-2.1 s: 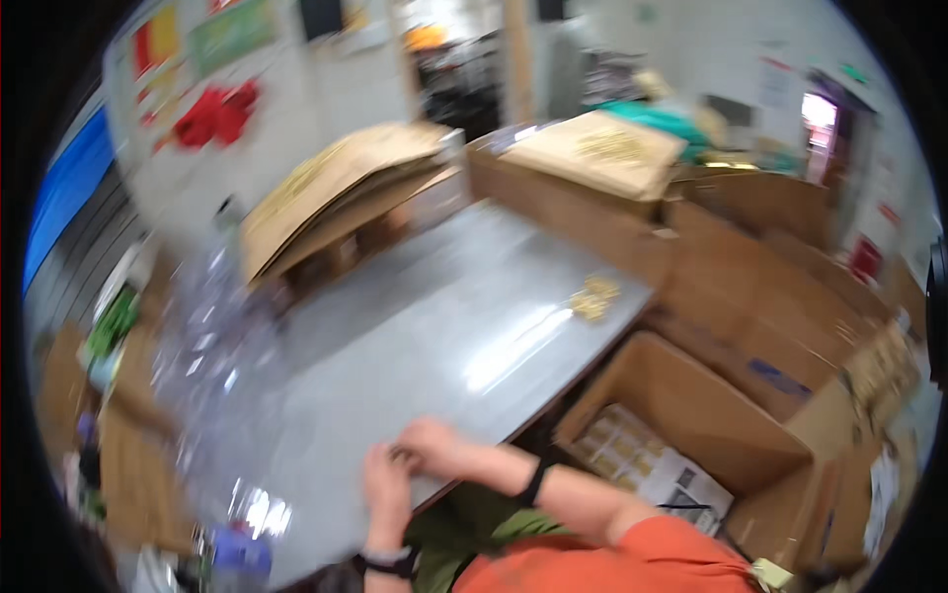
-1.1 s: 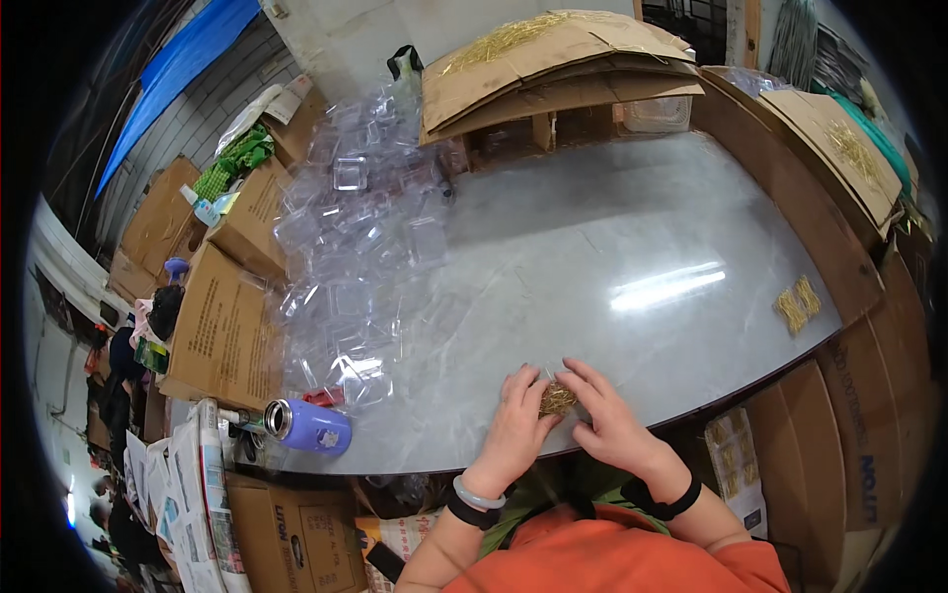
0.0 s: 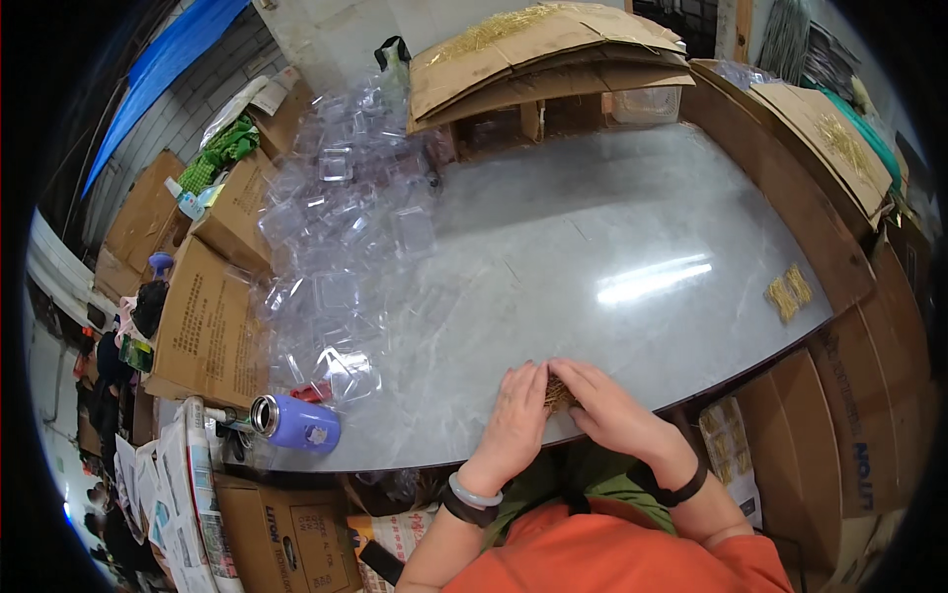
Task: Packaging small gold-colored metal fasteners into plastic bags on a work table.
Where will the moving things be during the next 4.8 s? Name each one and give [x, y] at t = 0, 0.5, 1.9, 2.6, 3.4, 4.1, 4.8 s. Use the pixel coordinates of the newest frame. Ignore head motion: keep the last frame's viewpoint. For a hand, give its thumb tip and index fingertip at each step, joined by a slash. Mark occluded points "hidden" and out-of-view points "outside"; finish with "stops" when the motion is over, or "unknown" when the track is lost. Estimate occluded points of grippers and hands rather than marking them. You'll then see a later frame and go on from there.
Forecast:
bunch of gold metal fasteners: [557, 391] [562, 386] [527, 398] [545, 386] [575, 391] [575, 388] [565, 389]
left hand: [545, 409]/[541, 365] [554, 408]/[546, 365] [521, 418]/[510, 384] [541, 410]/[527, 371] [557, 416]/[564, 364] [564, 412]/[558, 365] [564, 411]/[553, 359]
right hand: [575, 410]/[554, 363] [576, 408]/[570, 354] [549, 413]/[535, 380] [560, 403]/[555, 358] [591, 412]/[587, 357] [618, 385]/[615, 376] [582, 387]/[575, 354]

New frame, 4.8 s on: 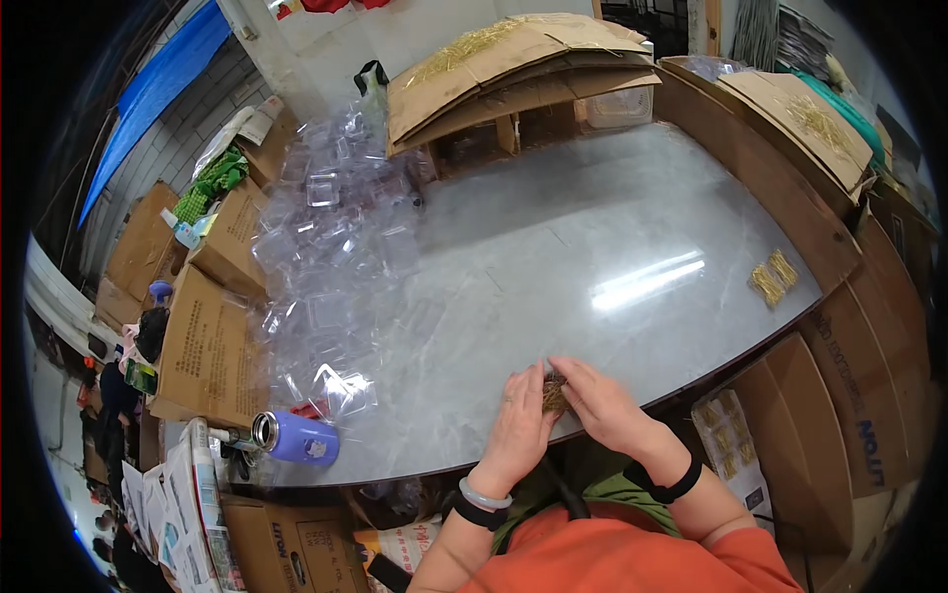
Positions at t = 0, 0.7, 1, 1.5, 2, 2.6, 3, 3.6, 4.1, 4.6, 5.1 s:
bunch of gold metal fasteners: [552, 391] [547, 402] [545, 399] [529, 404] [537, 397] [551, 380] [555, 382] [528, 467] [517, 416] [530, 407] [536, 402]
clear plastic clamshell box: hidden hidden hidden hidden hidden [425, 311] [486, 436] [525, 469] [515, 413] [530, 407] [536, 402]
left hand: [554, 413]/[539, 363] [539, 416]/[521, 353] [536, 416]/[520, 351] [526, 427]/[500, 371] [535, 416]/[524, 379] [410, 332]/[413, 342] [476, 453]/[476, 459] [526, 479]/[525, 463] [513, 438]/[503, 400] [540, 429]/[508, 379] [537, 426]/[516, 386]
right hand: [569, 388]/[559, 356] [553, 418]/[537, 378] [555, 421]/[545, 381] [544, 416]/[537, 382] [566, 403]/[545, 374] [578, 385]/[560, 359] [582, 388]/[563, 362] [558, 468]/[533, 448] [543, 424]/[525, 400] [544, 424]/[525, 371] [559, 403]/[554, 355]

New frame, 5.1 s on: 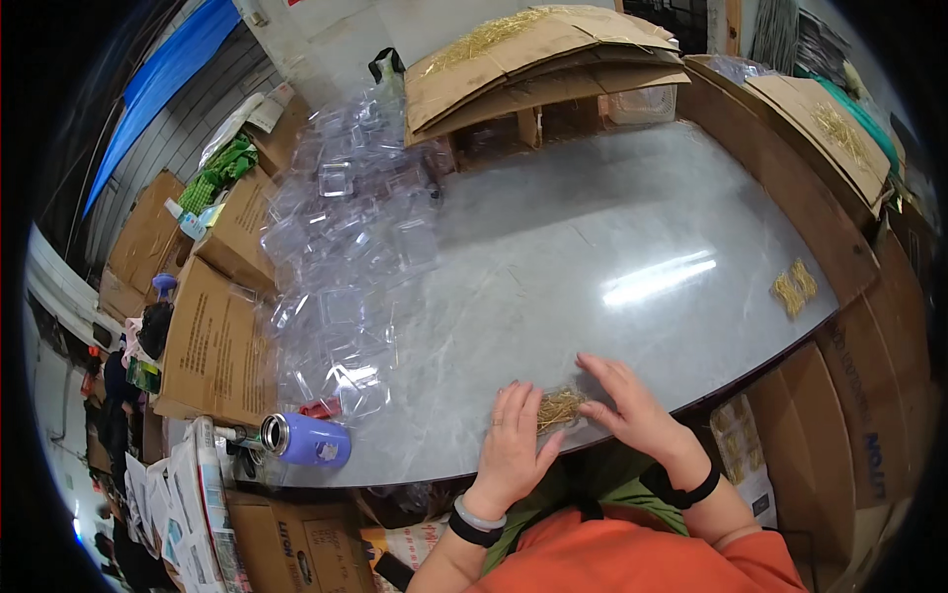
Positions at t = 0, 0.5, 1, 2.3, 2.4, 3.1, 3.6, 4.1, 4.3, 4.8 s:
right hand: [581, 408]/[579, 360] [587, 399]/[577, 369] [585, 387]/[574, 362] [589, 412]/[591, 403] [588, 411]/[591, 403] [579, 407]/[578, 400] [567, 390]/[566, 380] [571, 392]/[574, 383] [572, 401]/[573, 394] [557, 394]/[559, 386]

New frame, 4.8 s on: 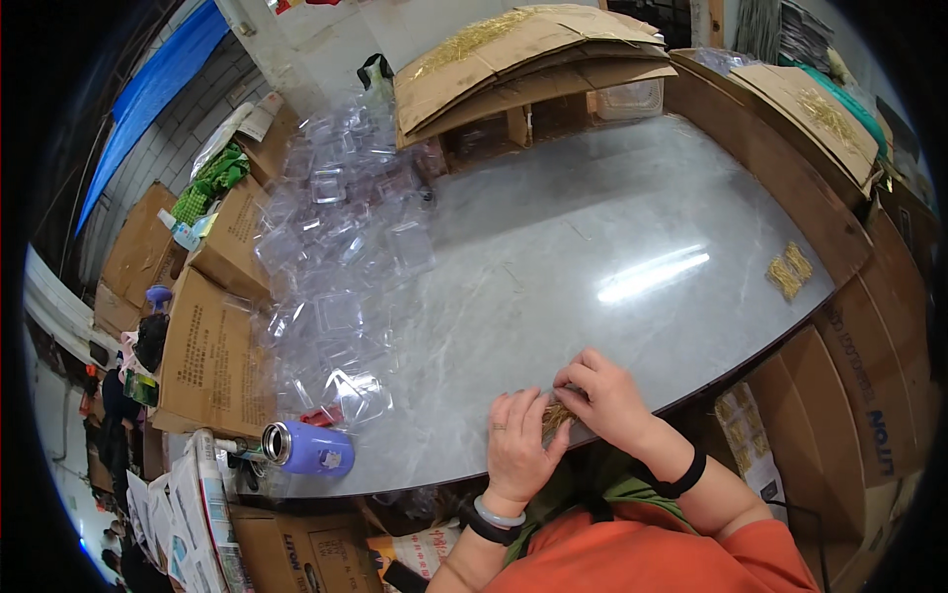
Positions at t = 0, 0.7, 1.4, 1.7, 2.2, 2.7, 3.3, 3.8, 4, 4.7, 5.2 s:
bunch of gold metal fasteners: [555, 414] [567, 368] [581, 378] [574, 397] [580, 400] [586, 396] [580, 396] stops
clear plastic clamshell box: [555, 414] [567, 368] [581, 378] [574, 397] [580, 400] [586, 396] [580, 396] stops
left hand: [563, 422]/[545, 396] [559, 419]/[518, 394] [593, 415]/[553, 369] [585, 421]/[552, 381] [586, 426]/[561, 385] stops
right hand: [561, 389]/[562, 381] [598, 367]/[598, 350] [598, 341]/[602, 339] [604, 369]/[606, 369] [602, 380]/[603, 375] [616, 382]/[617, 378] [610, 387]/[612, 379] [608, 389]/[607, 386] [606, 372]/[607, 364] [609, 404]/[608, 386] [604, 385]/[604, 373]

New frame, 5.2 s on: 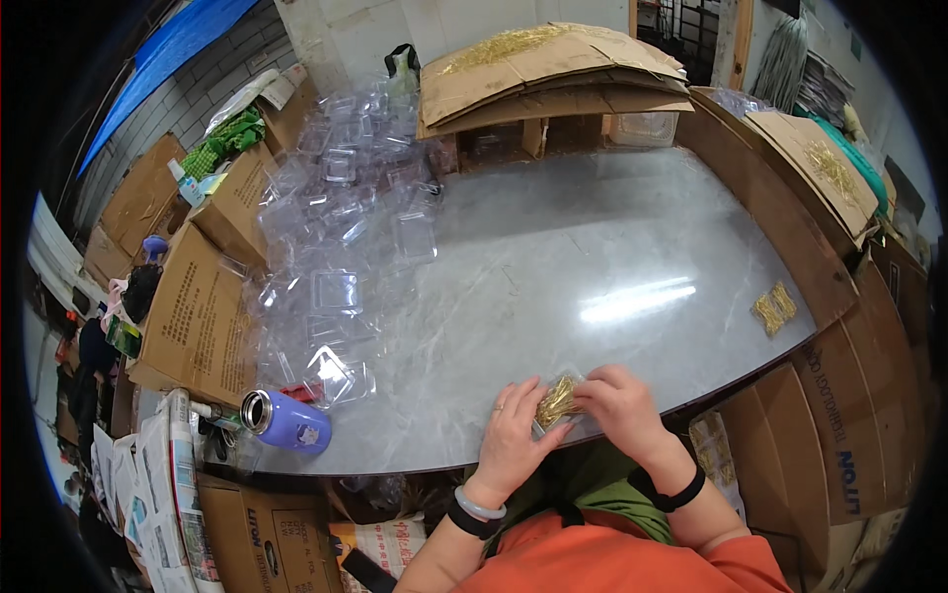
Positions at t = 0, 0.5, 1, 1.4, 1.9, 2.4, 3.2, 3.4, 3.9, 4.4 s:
left hand: [563, 427]/[543, 388] [564, 421]/[541, 378] [565, 422]/[534, 378] [566, 420]/[539, 386] [562, 420]/[540, 384] [563, 415]/[541, 383] [557, 424]/[522, 368] [556, 424]/[521, 366] [559, 424]/[517, 366] [510, 415]/[489, 354]
right hand: [586, 394]/[587, 382] [608, 377]/[609, 370] [560, 404]/[558, 388] [596, 368]/[589, 352] [572, 391]/[566, 378] [578, 353]/[572, 343] [556, 405]/[557, 374] [551, 403]/[550, 375] [537, 407]/[543, 365] [536, 419]/[539, 369]

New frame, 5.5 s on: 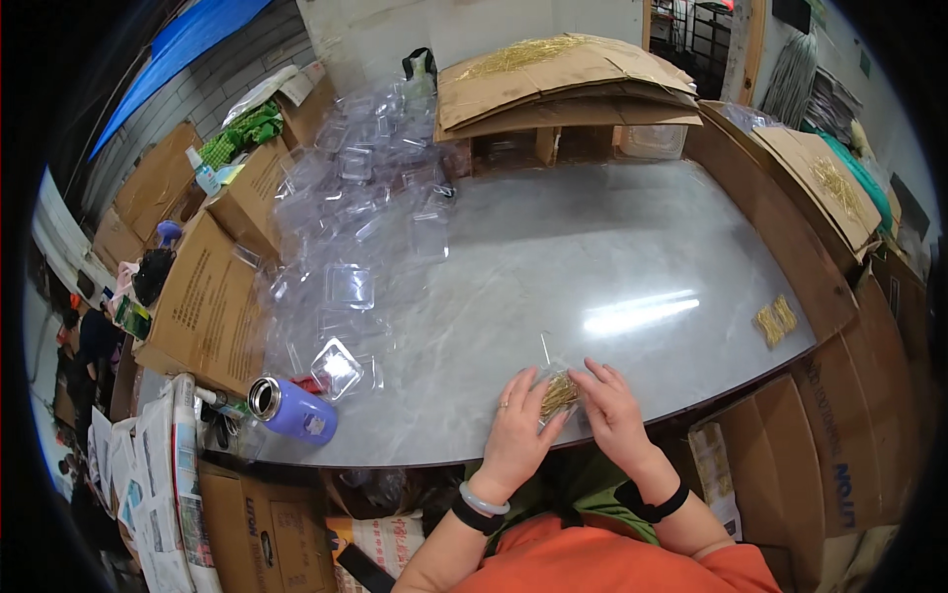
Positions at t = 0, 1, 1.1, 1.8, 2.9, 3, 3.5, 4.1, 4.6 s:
bunch of gold metal fasteners: [558, 394] [572, 399] [571, 399] [554, 401] [545, 395] [545, 404] [543, 382] [554, 385] [568, 386]
clear plastic clamshell box: [558, 394] [573, 400] [573, 400] [554, 401] [545, 398] [545, 404] [543, 382] [554, 385] [568, 386]
left hand: [561, 414]/[546, 381] [558, 427]/[534, 384] [561, 428]/[537, 383] [571, 429]/[535, 367] [542, 405]/[520, 361] [520, 401]/[509, 362] [503, 402]/[498, 366] [536, 399]/[521, 368] [553, 409]/[536, 370]
right hand: [585, 394]/[575, 374] [604, 395]/[613, 371] [604, 397]/[614, 373] [562, 388]/[569, 385] [548, 407]/[544, 367] [549, 433]/[541, 384] [541, 407]/[542, 362] [549, 405]/[558, 363] [574, 412]/[582, 359]

